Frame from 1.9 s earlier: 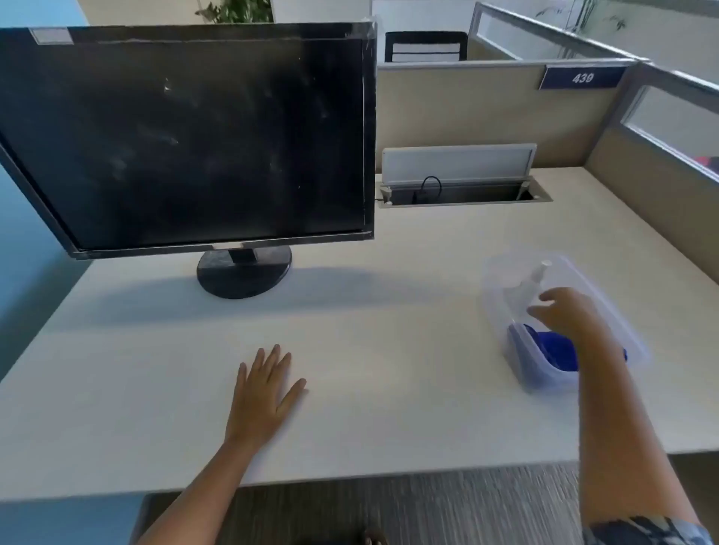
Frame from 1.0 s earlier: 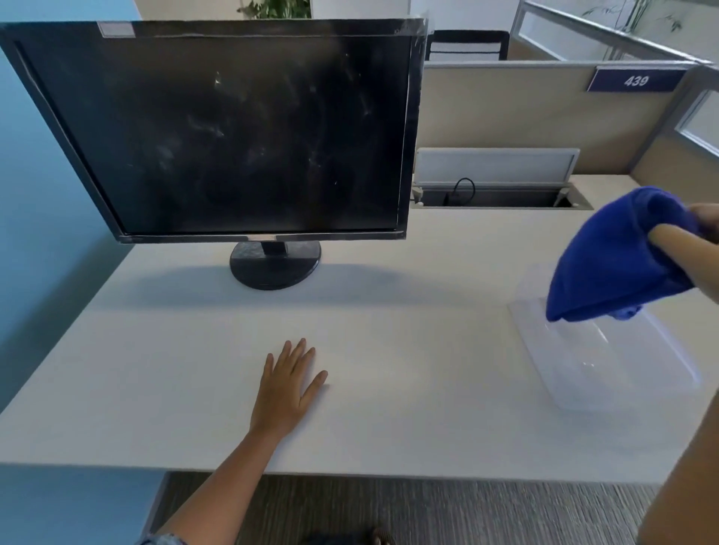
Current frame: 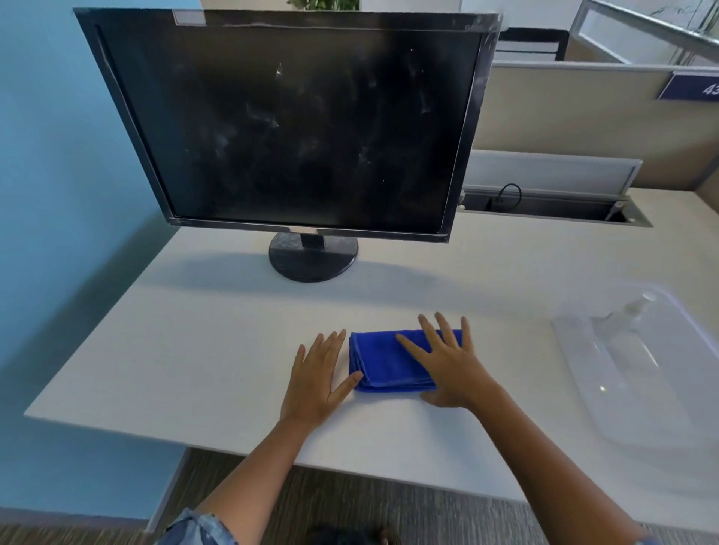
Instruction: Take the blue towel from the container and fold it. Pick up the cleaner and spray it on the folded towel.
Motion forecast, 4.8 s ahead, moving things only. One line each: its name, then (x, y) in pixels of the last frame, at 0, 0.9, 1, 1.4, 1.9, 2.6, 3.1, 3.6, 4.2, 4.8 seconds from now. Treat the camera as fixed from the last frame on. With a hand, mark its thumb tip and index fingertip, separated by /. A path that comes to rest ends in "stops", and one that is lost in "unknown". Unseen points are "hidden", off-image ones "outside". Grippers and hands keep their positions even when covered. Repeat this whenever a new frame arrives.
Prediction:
blue towel: (402, 361) (408, 372) (408, 372) (413, 350) (416, 360) (418, 360) (415, 363) stops
small white spray bottle: (626, 316) (626, 316) (626, 316) (626, 316) (626, 316) (626, 316) (626, 316) (564, 308) (472, 296) (395, 347)
left hand: (360, 371)/(342, 332) (363, 380)/(345, 334) (363, 379)/(345, 333) (363, 375)/(344, 333) (361, 356)/(356, 341) (408, 350)/(401, 324) (396, 374)/(376, 329) (389, 365)/(375, 332) (395, 362)/(381, 326) (410, 353)/(408, 342)
right hand: (420, 385)/(400, 330) (432, 384)/(421, 382) (434, 359)/(423, 358) (427, 301)/(427, 276) (377, 370)/(394, 328) (403, 356)/(411, 325) (446, 343)/(468, 313) (630, 302)/(638, 290) (473, 277)/(485, 265) (403, 316)/(402, 324)

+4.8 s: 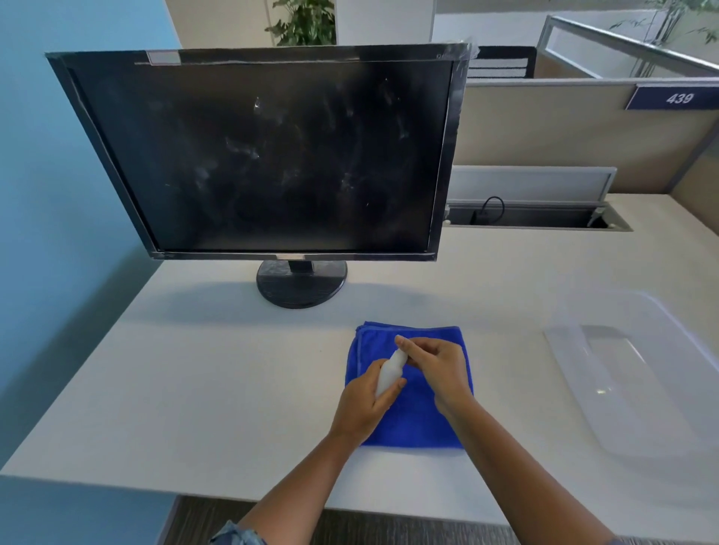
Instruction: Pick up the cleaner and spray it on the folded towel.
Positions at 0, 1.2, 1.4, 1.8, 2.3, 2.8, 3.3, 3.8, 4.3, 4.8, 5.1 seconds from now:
small white spray bottle: (390, 373) (387, 379) (385, 378) (388, 376) (399, 376) (411, 389) (412, 393) (417, 409) (436, 434) (471, 417) (462, 383)
small clear bottle cap: (402, 352) (491, 336) (505, 334) stops
left hand: (405, 378)/(402, 366) (397, 384)/(386, 364) (395, 382)/(387, 363) (396, 382)/(384, 364) (405, 398)/(388, 373) (364, 382)/(356, 342) (365, 385)/(360, 345) (374, 412)/(360, 344) (373, 433)/(363, 350) stops
right hand: (395, 340)/(395, 348) (481, 324)/(489, 311) (395, 358)/(389, 360) (400, 356)/(400, 349) (390, 359)/(394, 369) (409, 336)/(394, 371) (397, 346)/(393, 374) (389, 358)/(396, 400) (406, 387)/(416, 424) (450, 365)/(455, 398) (445, 339)/(448, 362)

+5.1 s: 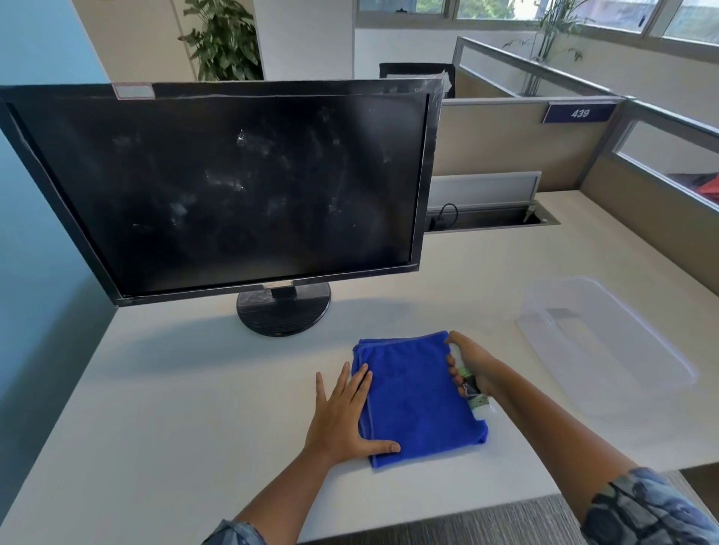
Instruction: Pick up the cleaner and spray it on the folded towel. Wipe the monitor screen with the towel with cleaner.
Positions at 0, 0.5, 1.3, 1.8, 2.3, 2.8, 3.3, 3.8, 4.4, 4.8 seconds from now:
small white spray bottle: (469, 381) (450, 389) (461, 385) (515, 339) (515, 346) (515, 346) (515, 346) (515, 346) (515, 346) hidden
left hand: (400, 445)/(370, 368) (399, 443)/(370, 367) (399, 443)/(371, 367) (399, 444)/(370, 367) (399, 443)/(370, 367) (398, 441)/(368, 367) (397, 426)/(368, 366) (395, 421)/(368, 367) (356, 427)/(332, 363) (142, 193)/(143, 172)
right hand: (444, 343)/(453, 364) (419, 350)/(432, 377) (432, 337)/(446, 365) (500, 339)/(509, 332) (503, 323)/(548, 309) (408, 402)/(423, 361) (425, 386)/(425, 381) (413, 384)/(426, 354) (412, 371)/(444, 356) (372, 366)/(395, 353)

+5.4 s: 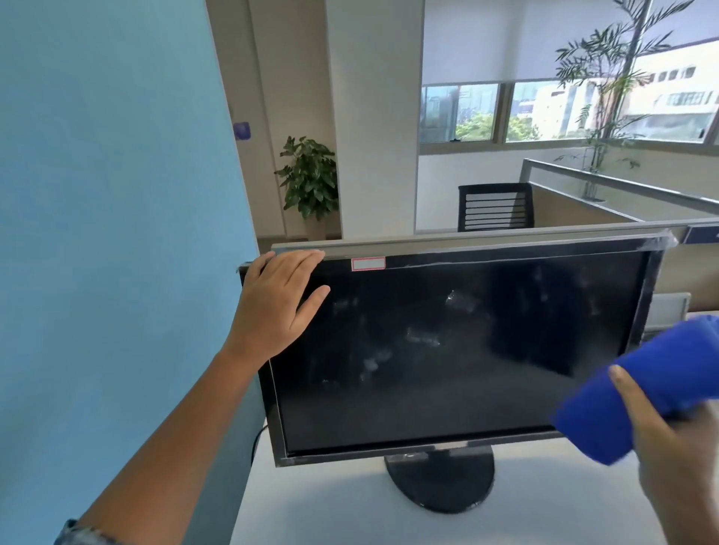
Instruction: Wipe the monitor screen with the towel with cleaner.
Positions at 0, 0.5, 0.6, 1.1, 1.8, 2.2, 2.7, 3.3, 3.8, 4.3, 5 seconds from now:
blue towel: (640, 388) (518, 326) (527, 325) (546, 324) (364, 332) (343, 389) (366, 387) (558, 342) (435, 336) (372, 380) (570, 371)
left hand: (324, 284)/(317, 256) (323, 283)/(317, 258) (323, 283)/(317, 258) (319, 274)/(320, 254) (313, 271)/(320, 255) (310, 269)/(318, 253) (311, 269)/(318, 254) stops
right hand: (596, 363)/(633, 349) (491, 306)/(507, 302) (495, 297)/(540, 275) (530, 275)/(594, 276) (305, 336)/(328, 286) (295, 410)/(286, 365) (317, 391)/(318, 344) (542, 296)/(597, 285) (377, 313)/(420, 276) (319, 382)/(320, 338) (558, 323)/(607, 325)

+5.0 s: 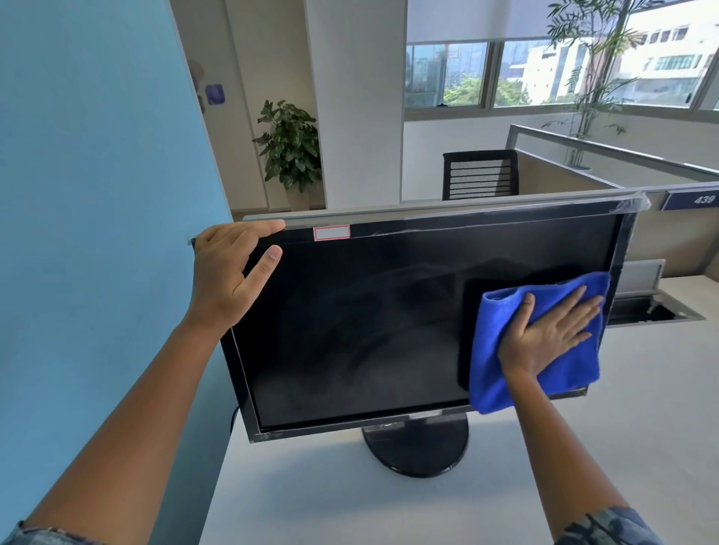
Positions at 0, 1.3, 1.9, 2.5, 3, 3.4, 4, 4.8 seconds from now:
blue towel: (539, 340) (327, 317) (522, 298) (553, 310) (521, 407) (494, 434) (343, 469) (309, 457)
left hand: (274, 240)/(281, 225) (294, 266)/(276, 229) stops
right hand: (532, 293)/(580, 293) (263, 317)/(273, 263) (487, 258)/(547, 229) (536, 262)/(592, 252) (528, 373)/(562, 372) (486, 406)/(499, 398) (300, 481)/(299, 449) (267, 459)/(291, 410)

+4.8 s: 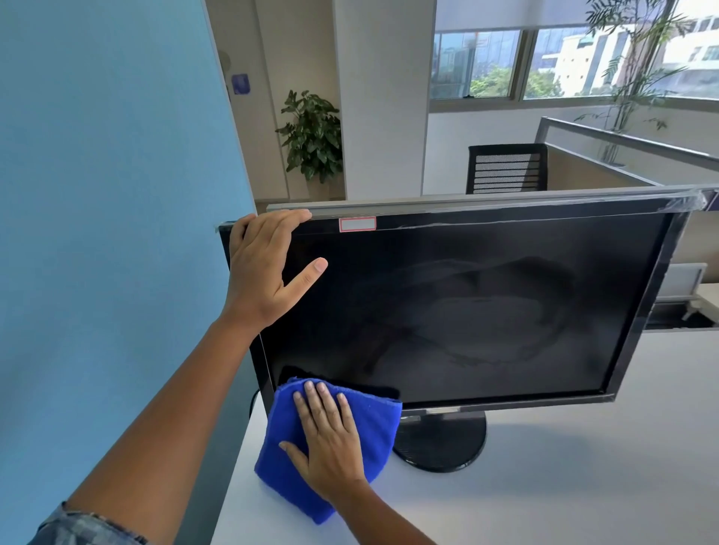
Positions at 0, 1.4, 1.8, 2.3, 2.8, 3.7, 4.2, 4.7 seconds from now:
blue towel: (326, 444) (546, 326) (497, 372) (445, 332) (340, 335) (370, 388) (486, 384) (578, 433)
right hand: (286, 442)/(310, 397) (580, 278)/(634, 280) (540, 329)/(582, 341) (454, 277)/(515, 278) (283, 317)/(325, 253) (331, 371)/(337, 326) (458, 338)/(489, 309) (642, 394)/(637, 372)

